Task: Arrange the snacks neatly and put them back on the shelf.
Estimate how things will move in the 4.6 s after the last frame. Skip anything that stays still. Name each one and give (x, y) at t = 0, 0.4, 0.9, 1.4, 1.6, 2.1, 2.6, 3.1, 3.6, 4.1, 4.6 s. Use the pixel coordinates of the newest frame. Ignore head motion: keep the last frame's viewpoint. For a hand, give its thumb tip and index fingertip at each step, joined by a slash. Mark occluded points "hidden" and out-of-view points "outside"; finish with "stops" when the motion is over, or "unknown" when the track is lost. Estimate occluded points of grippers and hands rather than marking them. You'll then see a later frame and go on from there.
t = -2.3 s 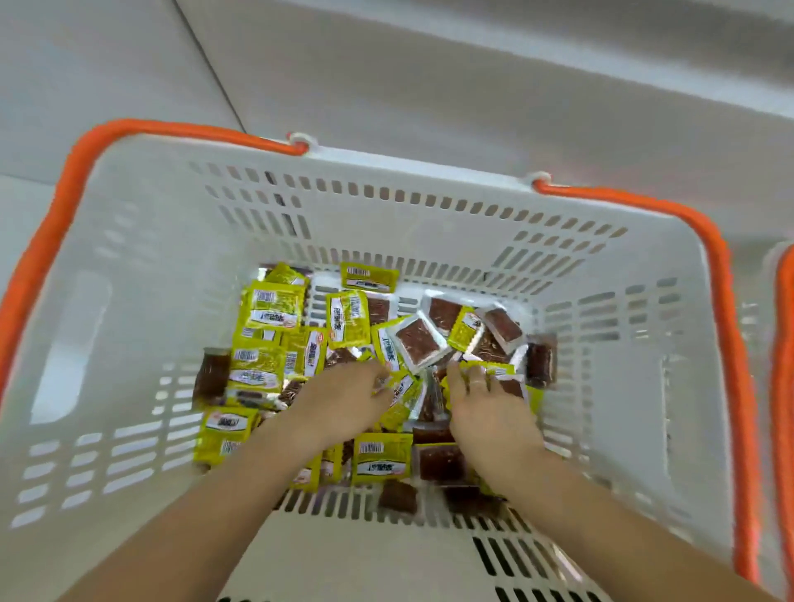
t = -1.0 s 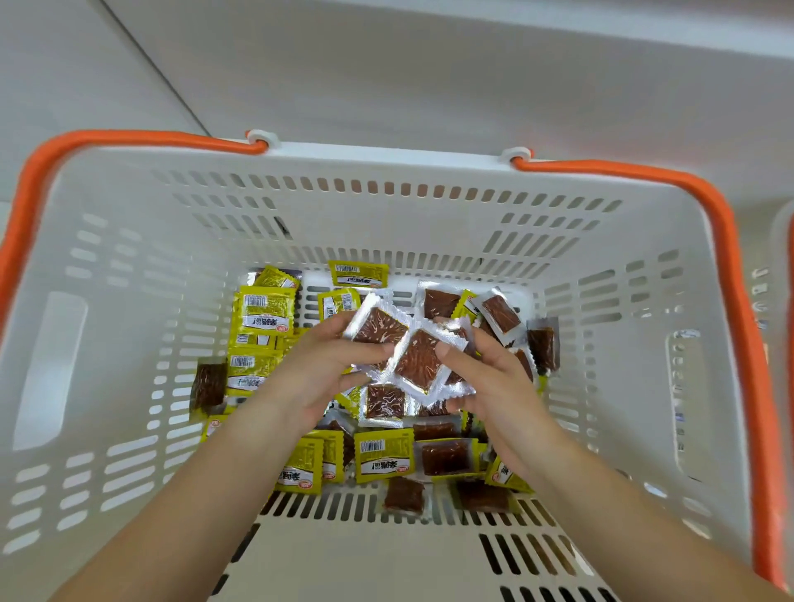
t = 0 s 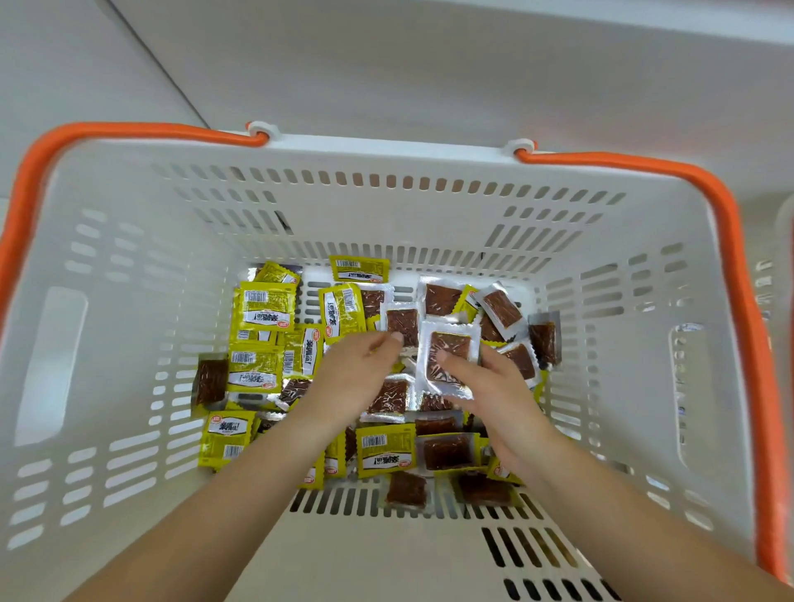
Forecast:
stack of yellow and silver snack packets: (448, 359) (474, 361) (443, 358) (457, 361) (459, 359) (457, 352) (532, 273) hidden hidden hidden hidden
silver-edged brown snack packet: (373, 302) (373, 302) (373, 302) (378, 321) (364, 316) (401, 327) hidden hidden hidden hidden hidden
left hand: (403, 331)/(401, 335) (346, 302)/(346, 264) (427, 341)/(420, 302) (390, 341)/(345, 293) (372, 332)/(343, 303) (417, 328)/(407, 330) (509, 269)/(560, 277) unknown
right hand: (437, 353)/(429, 342) (461, 354)/(471, 343) (437, 351)/(436, 338) (454, 354)/(459, 347) (454, 351)/(459, 342) (457, 343)/(453, 321) (524, 276)/(535, 190) unknown

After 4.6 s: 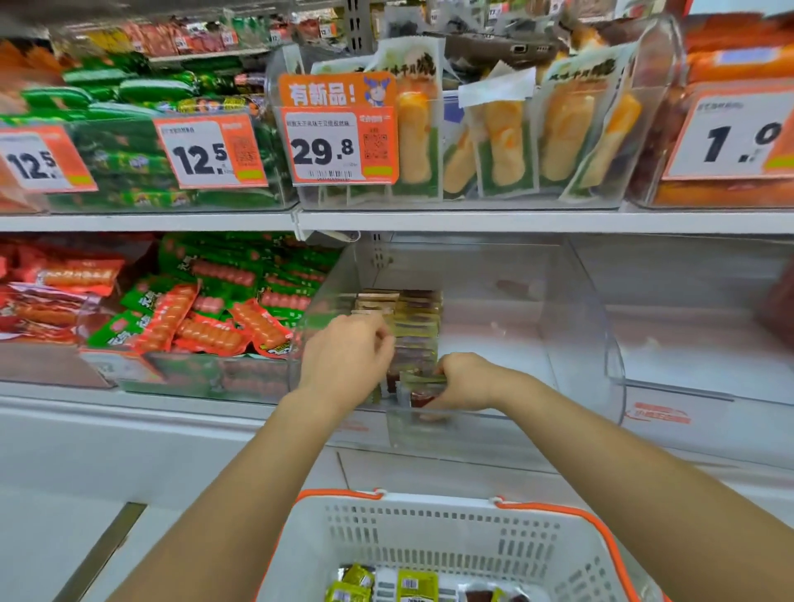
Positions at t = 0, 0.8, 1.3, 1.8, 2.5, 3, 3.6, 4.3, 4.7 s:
stack of yellow and silver snack packets: (422, 389) (409, 408) (406, 406) (406, 406) hidden hidden hidden hidden hidden
left hand: (392, 330)/(388, 334) (322, 375)/(277, 338) (316, 491)/(324, 464) outside outside outside/(411, 591) outside outside/(461, 600) outside
right hand: (415, 408)/(430, 392) (385, 404)/(410, 387) (459, 416)/(449, 424) outside outside outside outside outside outside

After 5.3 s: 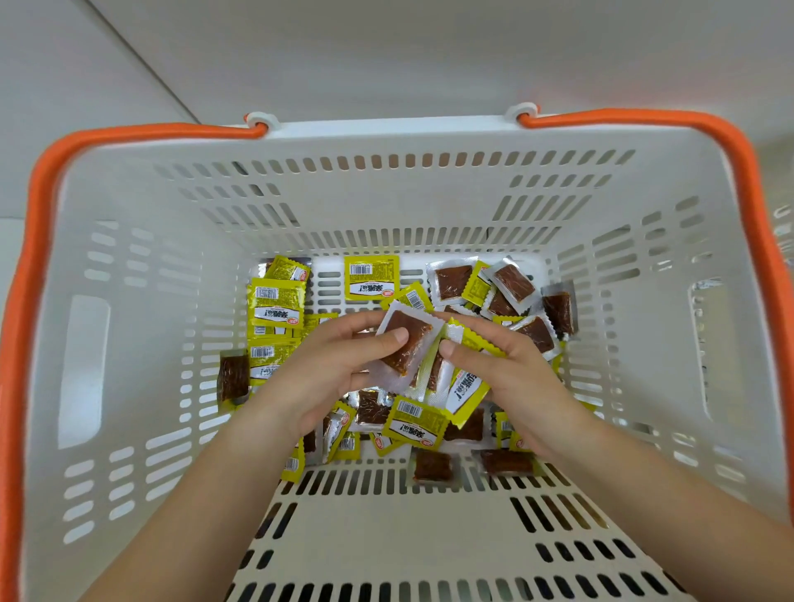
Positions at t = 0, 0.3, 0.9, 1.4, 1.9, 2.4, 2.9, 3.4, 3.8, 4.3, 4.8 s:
stack of yellow and silver snack packets: (428, 354) (416, 347) (474, 318) (433, 334) (433, 328) (415, 337) (425, 341) (447, 295) hidden hidden hidden
left hand: (407, 339)/(412, 324) (396, 341)/(398, 321) (386, 356)/(390, 352) (390, 339)/(402, 336) (389, 306)/(402, 289) (395, 326)/(416, 304) (431, 330)/(423, 295) (458, 292)/(372, 181) unknown
right hand: (437, 345)/(428, 313) (456, 340)/(440, 292) (465, 327)/(471, 298) (438, 340)/(441, 317) (432, 349)/(432, 328) (459, 348)/(413, 321) (432, 342)/(448, 289) (423, 338)/(407, 293) unknown

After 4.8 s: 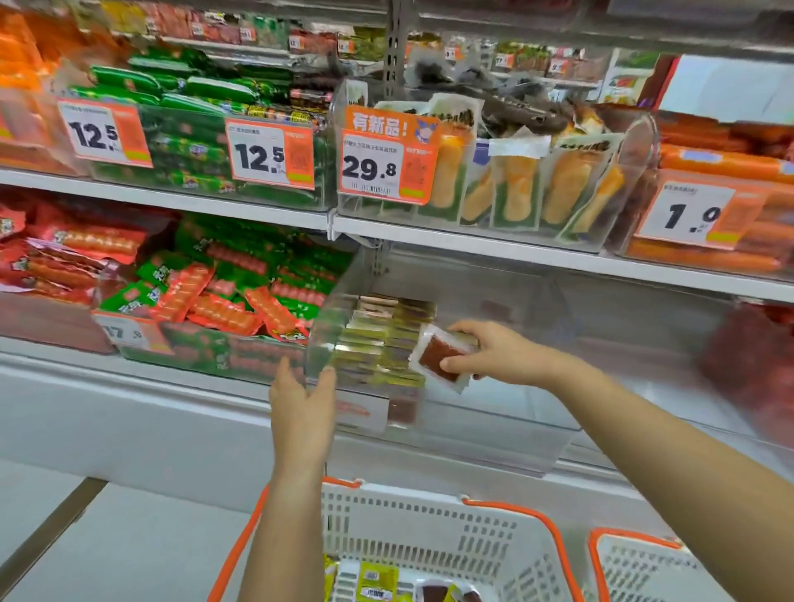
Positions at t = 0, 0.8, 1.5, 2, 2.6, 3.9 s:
stack of yellow and silver snack packets: (443, 356) (410, 382) (420, 372) (401, 377) (400, 376) (457, 323)
left hand: (328, 363)/(285, 348) (310, 365)/(286, 352) (310, 370)/(299, 362) (313, 370)/(308, 363) (316, 370)/(308, 362) (329, 373)/(315, 362)
right hand: (441, 363)/(440, 339) (412, 395)/(425, 395) (423, 376)/(418, 373) (403, 385)/(402, 383) (400, 385)/(408, 384) (473, 318)/(484, 308)

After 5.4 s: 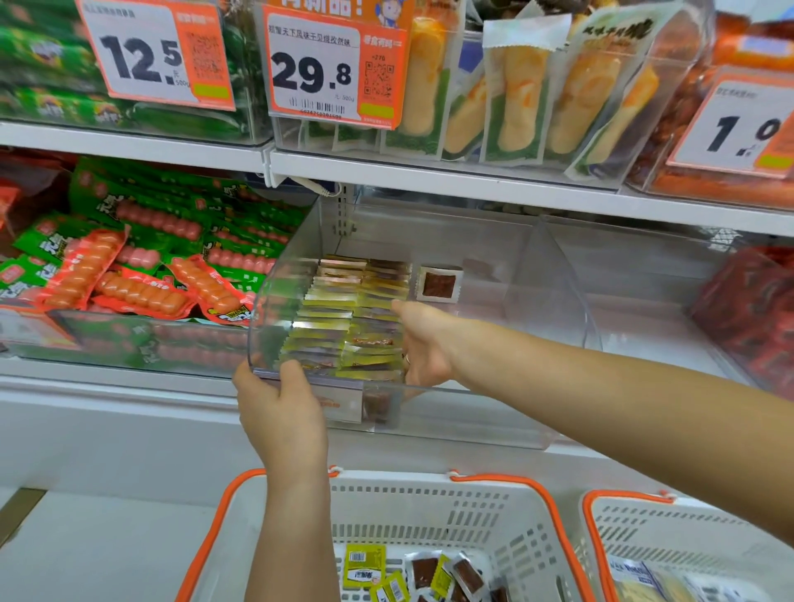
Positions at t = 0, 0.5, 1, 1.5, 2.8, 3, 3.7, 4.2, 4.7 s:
stack of yellow and silver snack packets: hidden hidden hidden hidden hidden hidden (393, 600) (385, 597) outside
left hand: (284, 366)/(261, 347) (284, 363)/(265, 345) (284, 364)/(267, 348) (283, 365)/(267, 348) outside outside outside/(393, 567) (374, 588)/(379, 565) (380, 577)/(389, 569)
right hand: (384, 308)/(376, 341) (421, 286)/(409, 287) (419, 289)/(410, 290) (452, 284)/(445, 285) outside outside (399, 593)/(393, 590) outside/(386, 587) outside/(407, 567)

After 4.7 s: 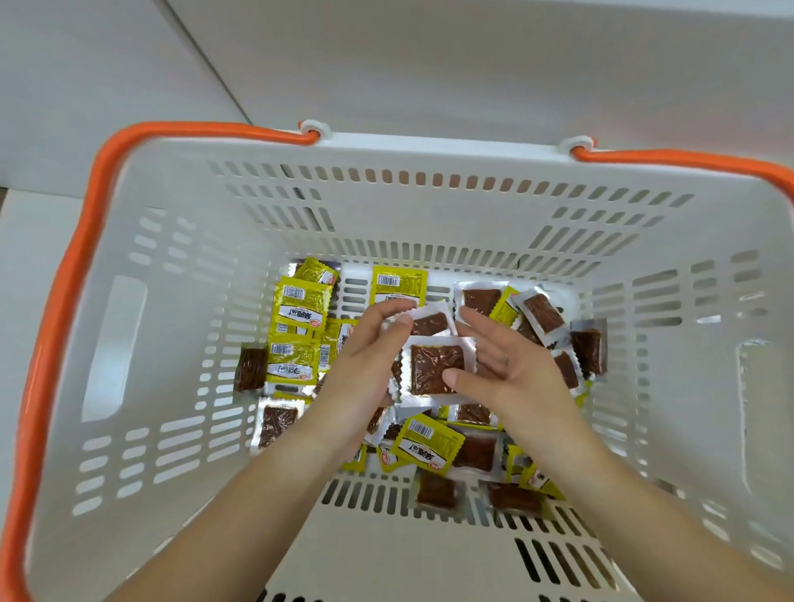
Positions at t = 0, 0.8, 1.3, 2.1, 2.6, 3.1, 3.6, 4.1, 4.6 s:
stack of yellow and silver snack packets: (432, 360) (458, 350) (441, 344) (433, 351) (436, 343) (477, 332) (452, 353) (449, 360) (441, 360)
silver-edged brown snack packet: (370, 413) (370, 413) (370, 413) (370, 413) (370, 413) (370, 413) (350, 441) (340, 432) (414, 361)
left hand: (408, 309)/(424, 300) (340, 301)/(338, 280) (419, 341)/(406, 307) (415, 349)/(414, 324) (418, 338)/(423, 328) (365, 418)/(356, 363) (338, 416)/(333, 388) (320, 410)/(343, 398) (388, 350)/(386, 328)
right hand: (442, 372)/(454, 299) (461, 351)/(473, 341) (465, 344)/(473, 313) (467, 340)/(456, 311) (449, 343)/(437, 325) (481, 344)/(486, 344) (457, 361)/(451, 347) (455, 364)/(455, 346) (448, 352)/(441, 322)

